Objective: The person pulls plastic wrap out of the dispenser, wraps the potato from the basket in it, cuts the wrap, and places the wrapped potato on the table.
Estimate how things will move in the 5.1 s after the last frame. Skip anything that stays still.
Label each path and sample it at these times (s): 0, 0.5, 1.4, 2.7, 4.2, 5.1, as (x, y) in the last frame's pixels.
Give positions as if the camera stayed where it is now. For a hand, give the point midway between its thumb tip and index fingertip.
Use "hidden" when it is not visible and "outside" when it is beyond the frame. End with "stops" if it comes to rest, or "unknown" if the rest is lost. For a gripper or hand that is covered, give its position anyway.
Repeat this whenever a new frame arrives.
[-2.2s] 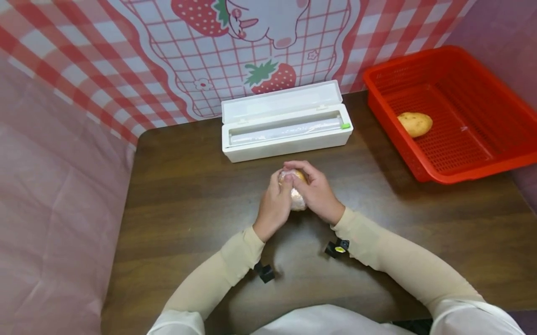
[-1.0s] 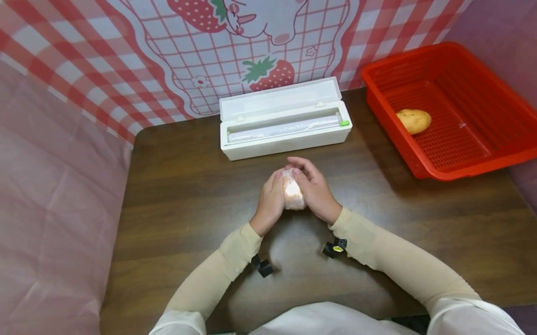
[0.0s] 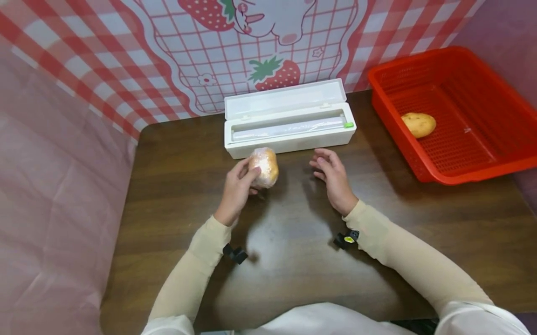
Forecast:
round plastic-wrapped potato: (263, 167) (228, 163) (204, 160) (203, 160) (199, 156) (199, 156)
left hand: (264, 164) (228, 158) (205, 155) (201, 157) (255, 129) (257, 130)
right hand: (322, 154) (322, 158) (324, 159) (351, 123) (336, 120) (340, 114)

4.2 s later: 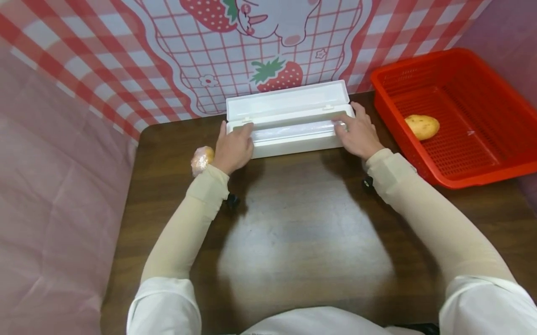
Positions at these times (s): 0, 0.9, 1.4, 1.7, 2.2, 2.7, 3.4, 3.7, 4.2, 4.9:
clear plastic wrap sheet: hidden (296, 124) (295, 125) (295, 124) (293, 121) (294, 118) (294, 116) (294, 115) (293, 113) (293, 109)
left hand: (257, 131) (259, 132) (257, 129) (254, 128) (249, 122) (249, 118) (248, 113) (246, 112) (244, 108) (241, 100)
right hand: (338, 122) (342, 116) (344, 115) (345, 115) (346, 110) (347, 104) (349, 96) (349, 95) (351, 90) (353, 82)

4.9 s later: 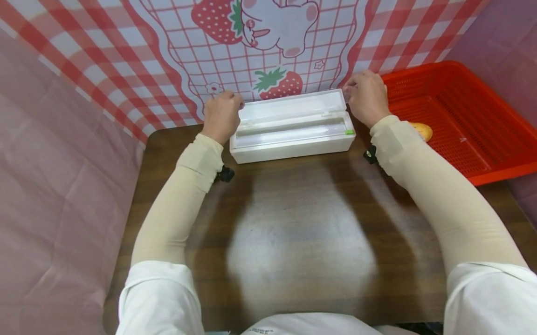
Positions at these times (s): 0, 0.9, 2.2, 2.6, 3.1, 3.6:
clear plastic wrap sheet: (293, 114) (294, 105) (294, 95) (295, 91) (295, 86) hidden
left hand: (244, 106) (241, 92) (235, 75) (234, 67) (232, 60) unknown
right hand: (350, 90) (353, 75) (360, 53) (364, 43) (367, 35) unknown

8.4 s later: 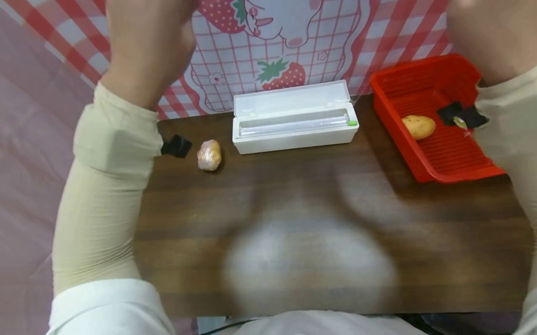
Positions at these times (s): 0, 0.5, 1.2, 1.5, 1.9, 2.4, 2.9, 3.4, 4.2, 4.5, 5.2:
clear plastic wrap sheet: hidden (316, 138) (303, 187) (300, 188) (302, 191) (302, 193) (306, 202) stops

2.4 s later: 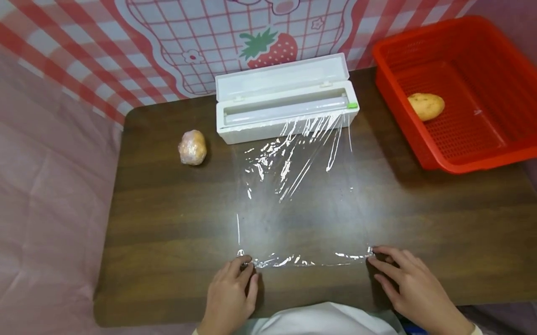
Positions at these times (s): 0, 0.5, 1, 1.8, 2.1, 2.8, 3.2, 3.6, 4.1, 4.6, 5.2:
oval yellow potato: (425, 106) (425, 106) (425, 106) (425, 106) (425, 106) (417, 104) (422, 103) (440, 84) (428, 86) (397, 102) (367, 130)
clear plastic wrap sheet: (298, 197) (304, 216) stops
left hand: (260, 268) (260, 215) (300, 154) (357, 111) (378, 110) (376, 115) (367, 116) (361, 120) (358, 121) (348, 116) (318, 136)
right hand: (372, 266) (371, 187) (363, 112) (377, 111) (433, 97) (422, 103) (428, 106) (447, 86) (434, 89) (404, 106) (372, 134)

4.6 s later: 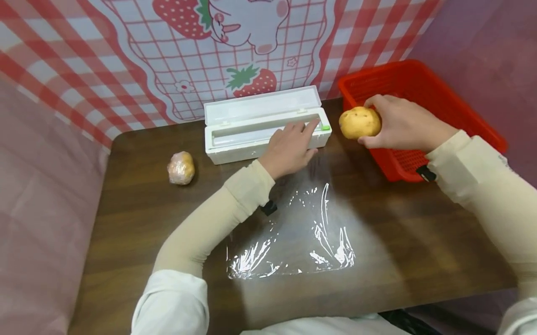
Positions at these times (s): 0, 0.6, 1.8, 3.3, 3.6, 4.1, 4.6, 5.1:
oval yellow potato: (360, 123) (338, 147) (296, 211) (285, 224) stops
clear plastic wrap sheet: (287, 216) (287, 216) (287, 216) (287, 216) (287, 216) (280, 198) (280, 193) (278, 190)
left hand: (322, 136) (297, 153) (263, 203) (293, 225) (292, 225) (291, 225) (293, 228) (297, 232)
right hand: (366, 126) (343, 150) (301, 213) (292, 224) (303, 258) (306, 258) (304, 240) (303, 232)

